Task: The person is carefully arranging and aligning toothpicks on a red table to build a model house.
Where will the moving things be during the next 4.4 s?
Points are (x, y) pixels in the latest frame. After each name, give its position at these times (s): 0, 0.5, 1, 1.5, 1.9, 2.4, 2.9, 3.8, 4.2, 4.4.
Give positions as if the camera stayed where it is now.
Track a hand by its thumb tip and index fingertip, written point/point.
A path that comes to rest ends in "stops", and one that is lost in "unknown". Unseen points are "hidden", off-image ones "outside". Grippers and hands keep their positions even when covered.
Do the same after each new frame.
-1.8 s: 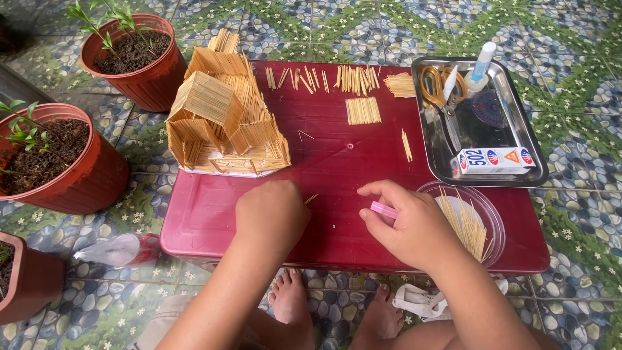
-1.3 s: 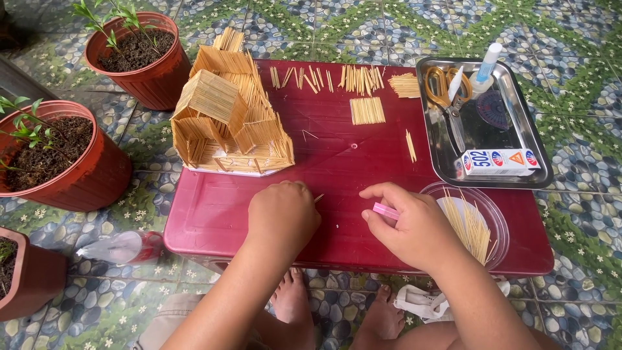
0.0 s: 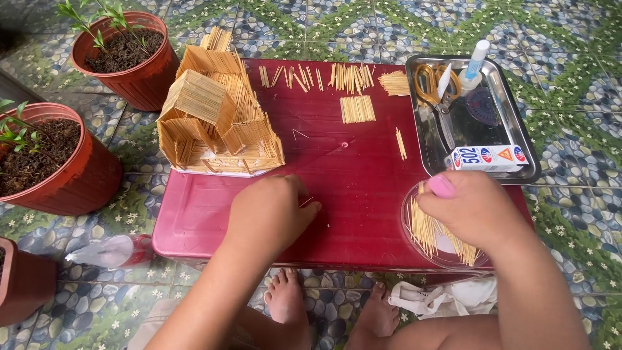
small pink cutter: (440, 186) (442, 186) (388, 200) (459, 188) (465, 191) (427, 205) (471, 188) (428, 185) (417, 191) (406, 197)
clear round dish of toothpicks: (445, 226) (445, 226) (445, 226) (445, 226) (445, 226) (472, 225) (476, 226) (494, 226) stops
short toothpick piece: (306, 201) (305, 205) (352, 200) hidden hidden hidden hidden hidden hidden hidden
left hand: (308, 209)/(294, 203) (290, 215)/(277, 216) (343, 217)/(340, 219) (342, 209)/(343, 208) (344, 216)/(342, 215) (342, 218)/(338, 213) (342, 217)/(339, 212) stops
right hand: (428, 203)/(433, 210) (430, 199)/(437, 207) (363, 210)/(358, 207) (443, 204)/(450, 209) (449, 202)/(461, 200) (422, 218)/(432, 219) (469, 197)/(472, 204) (411, 186)/(411, 186) (406, 201)/(401, 187) (398, 206)/(395, 190)

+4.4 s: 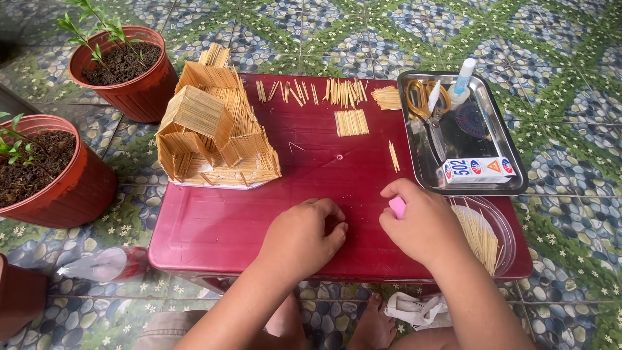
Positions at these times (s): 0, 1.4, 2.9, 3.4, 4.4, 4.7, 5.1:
small pink cutter: (398, 206) hidden hidden hidden (402, 191) (401, 188) hidden
pair of pointed toothpicks: (394, 156) (378, 150) (398, 151) hidden hidden hidden hidden
right hand: (389, 215)/(386, 199) (381, 158)/(397, 155) (400, 165)/(415, 170) (485, 204)/(485, 207) (401, 203)/(396, 181) (392, 192)/(392, 177) (353, 112)/(361, 106)

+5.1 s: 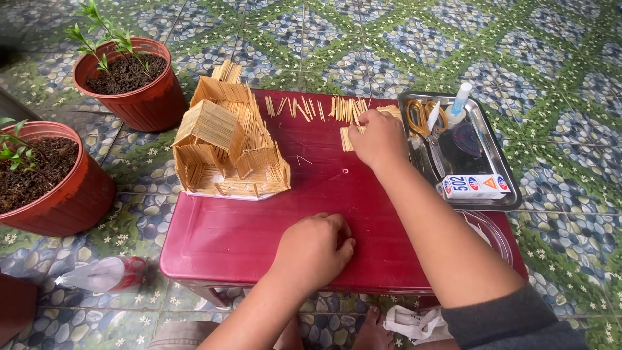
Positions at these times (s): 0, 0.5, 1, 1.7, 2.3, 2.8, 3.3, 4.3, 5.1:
bunch of cut toothpicks: (349, 109) (340, 112) (334, 112) (313, 104) (297, 98) (298, 103) (340, 144) (323, 222) (328, 219)
left hand: (345, 243)/(339, 239) (349, 248)/(345, 242) (351, 251)/(347, 242) (354, 250)/(346, 242) (354, 250)/(349, 241) (354, 252)/(348, 242) (332, 236)/(325, 234) (315, 262)/(305, 206) (334, 238)/(322, 201)
right hand: (355, 128)/(363, 123) (331, 94)/(363, 109) (331, 104)/(352, 106) (268, 94)/(325, 81) (307, 113)/(310, 103) (308, 118)/(309, 102) (337, 142)/(345, 137) (359, 226)/(336, 195) (354, 227)/(338, 210)

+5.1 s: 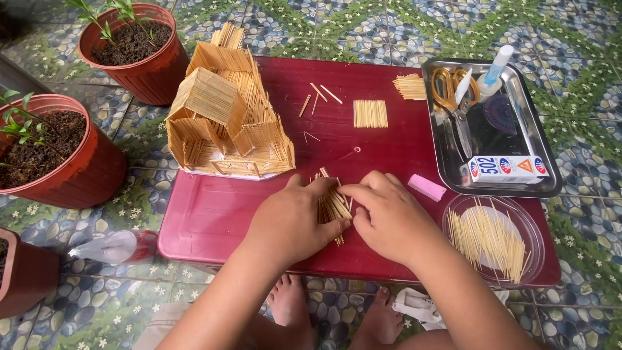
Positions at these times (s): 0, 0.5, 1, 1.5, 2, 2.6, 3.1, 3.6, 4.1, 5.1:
bunch of cut toothpicks: (332, 204) (334, 213) (331, 214) (335, 215) (338, 216) (339, 215) (341, 217) (341, 215) stops
three cut toothpicks: (319, 98) (319, 98) (319, 98) (319, 98) (319, 98) (311, 98) (314, 99) (353, 165) hidden hidden
left hand: (339, 224)/(328, 184) (325, 218)/(324, 195) (314, 209)/(320, 196) (317, 211)/(323, 198) (320, 208)/(328, 201) (320, 210)/(326, 202) (321, 209)/(324, 198) (318, 203)/(322, 193) (325, 209)/(315, 185) (319, 210)/(317, 193)
right hand: (362, 212)/(346, 193) (358, 216)/(351, 206) (354, 209)/(354, 208) (347, 194)/(349, 196) (329, 150)/(330, 156) (324, 83)/(332, 84) (321, 106)/(334, 93) (359, 167)/(363, 169) (376, 220)/(369, 198) (361, 226)/(356, 208)

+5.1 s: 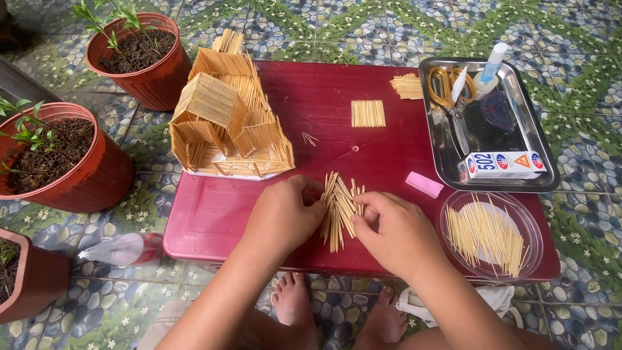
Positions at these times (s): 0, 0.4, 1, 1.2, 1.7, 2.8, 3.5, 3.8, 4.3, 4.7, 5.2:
bunch of cut toothpicks: (339, 209) (338, 210) (351, 211) (350, 210) (329, 207) (323, 210) (327, 210) (328, 209) (301, 201) stops
left hand: (316, 208)/(315, 192) (317, 205)/(318, 192) (341, 215)/(345, 197) (341, 215)/(344, 198) (317, 188)/(322, 173) (334, 209)/(334, 194) (331, 224)/(330, 201) (337, 223)/(333, 188) (376, 230)/(386, 176) (368, 221)/(367, 201) (375, 222)/(373, 206)
right hand: (358, 223)/(354, 206) (362, 216)/(359, 201) (391, 206)/(393, 202) (392, 203)/(396, 195) (336, 229)/(339, 209) (397, 236)/(393, 190) (392, 227)/(392, 214) (401, 214)/(397, 197) (417, 194)/(411, 186) (409, 219)/(401, 207) (406, 220)/(397, 209)

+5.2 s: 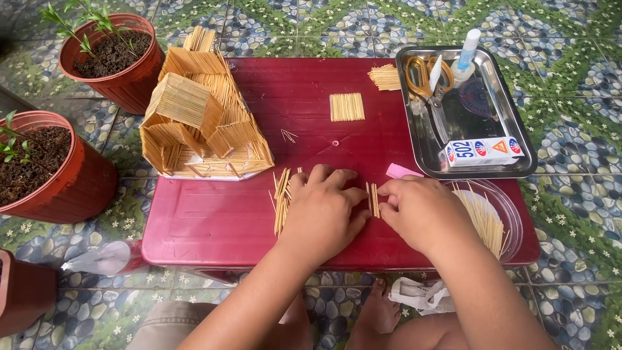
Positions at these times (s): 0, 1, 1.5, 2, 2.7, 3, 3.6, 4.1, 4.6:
bunch of cut toothpicks: (282, 199) (304, 205) (306, 204) (282, 196) (282, 196) (282, 196) (296, 203) (309, 208) (307, 206)
left hand: (361, 215)/(358, 199) (312, 217)/(296, 187) (313, 216)/(303, 184) (361, 226)/(365, 184) (357, 212)/(355, 193) (361, 221)/(357, 193) (337, 208)/(335, 182) (310, 210)/(303, 183) (312, 214)/(300, 180)
right hand: (391, 211)/(383, 201) (388, 198)/(383, 189) (387, 200)/(384, 191) (389, 202)/(387, 192) (388, 212)/(382, 201) (389, 213)/(383, 203) (389, 209)/(384, 200) stops

